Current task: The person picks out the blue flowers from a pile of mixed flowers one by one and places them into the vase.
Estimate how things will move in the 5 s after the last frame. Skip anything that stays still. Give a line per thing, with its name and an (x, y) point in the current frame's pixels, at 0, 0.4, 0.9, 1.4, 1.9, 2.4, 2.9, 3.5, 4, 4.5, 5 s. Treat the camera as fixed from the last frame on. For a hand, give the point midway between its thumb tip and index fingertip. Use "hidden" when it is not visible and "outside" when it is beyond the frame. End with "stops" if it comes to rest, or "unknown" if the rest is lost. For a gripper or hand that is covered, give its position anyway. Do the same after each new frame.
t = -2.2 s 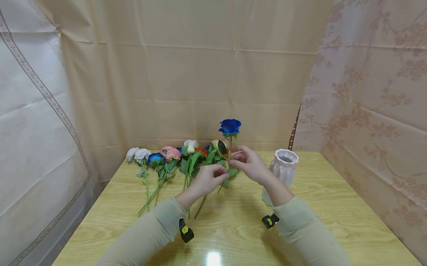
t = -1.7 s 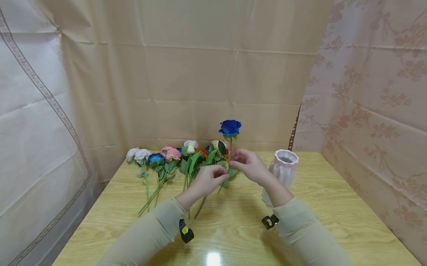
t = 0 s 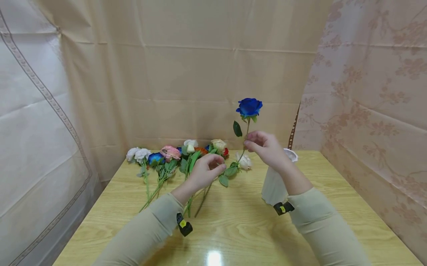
blue rose: (250, 109) (266, 99) (289, 92) (311, 90) (326, 89) (338, 87) (346, 83) (340, 86) (325, 94) (310, 102) (303, 108)
left hand: (226, 164) (229, 160) (232, 158) (237, 158) (242, 158) (251, 156) (257, 155) (260, 155) (261, 159) (258, 164) (254, 167)
right hand: (245, 141) (257, 134) (273, 127) (291, 124) (304, 124) (315, 122) (322, 120) (318, 122) (309, 128) (299, 135) (294, 140)

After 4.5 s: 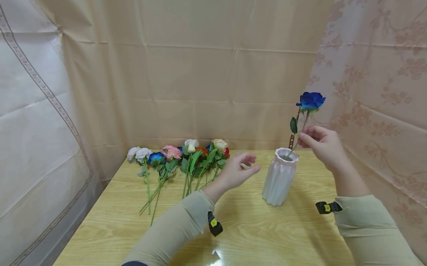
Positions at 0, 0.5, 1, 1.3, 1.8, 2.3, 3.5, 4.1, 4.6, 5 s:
blue rose: (311, 102) (304, 108) (294, 116) (288, 122) (281, 145) stops
left hand: (259, 164) (255, 167) (253, 171) (252, 172) (252, 174) (251, 172) (251, 170) (250, 174) (251, 177) (251, 179)
right hand: (300, 135) (295, 140) (292, 147) (291, 151) (293, 152) (295, 148) (296, 147) (292, 156) (289, 163) (287, 166)

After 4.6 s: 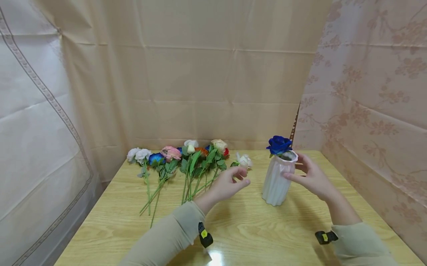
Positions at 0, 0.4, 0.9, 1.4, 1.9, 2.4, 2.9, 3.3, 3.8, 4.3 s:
left hand: (250, 177) (250, 179) (250, 179) (247, 175) (242, 168) (233, 160) (224, 157) (220, 161) (228, 180) (236, 183)

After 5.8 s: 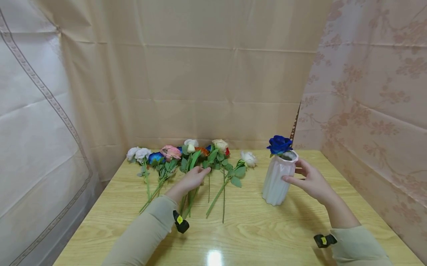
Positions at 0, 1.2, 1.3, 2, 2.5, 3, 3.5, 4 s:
cream rose: (220, 146) (235, 152) stops
left hand: (209, 169) (230, 172) (228, 170) (214, 163) (212, 159) (216, 160) (217, 167) (215, 172)

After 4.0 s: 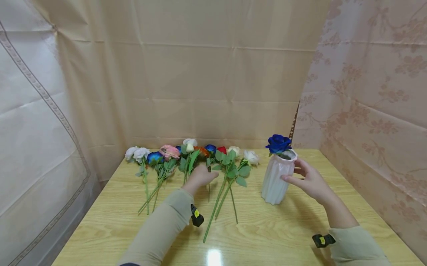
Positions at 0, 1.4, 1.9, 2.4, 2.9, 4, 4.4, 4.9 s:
blue rose: (210, 149) (211, 149) (211, 149) (212, 148) (214, 140) (210, 118) (208, 115) (207, 116)
left hand: (214, 172) (211, 182) (212, 183) (211, 181) (215, 174) (211, 161) (208, 160) (208, 161)

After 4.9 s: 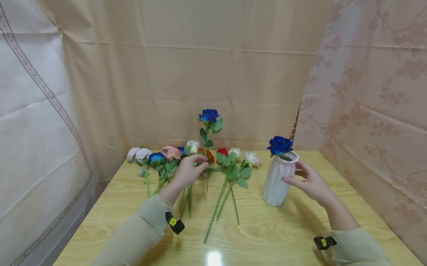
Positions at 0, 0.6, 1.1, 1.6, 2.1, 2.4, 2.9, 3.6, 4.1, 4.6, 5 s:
blue rose: (209, 117) (209, 117) (210, 117) (212, 116) (214, 114) (215, 113) (214, 113) (217, 115) (221, 117) (225, 119) (232, 122)
left hand: (209, 162) (208, 163) (210, 163) (211, 163) (213, 162) (213, 162) (212, 161) (214, 164) (217, 166) (220, 169) (225, 172)
right hand: (286, 168) (286, 167) (288, 165) (294, 154) (293, 144) (291, 140) (277, 136) (255, 139) (240, 146) (235, 154) (232, 156)

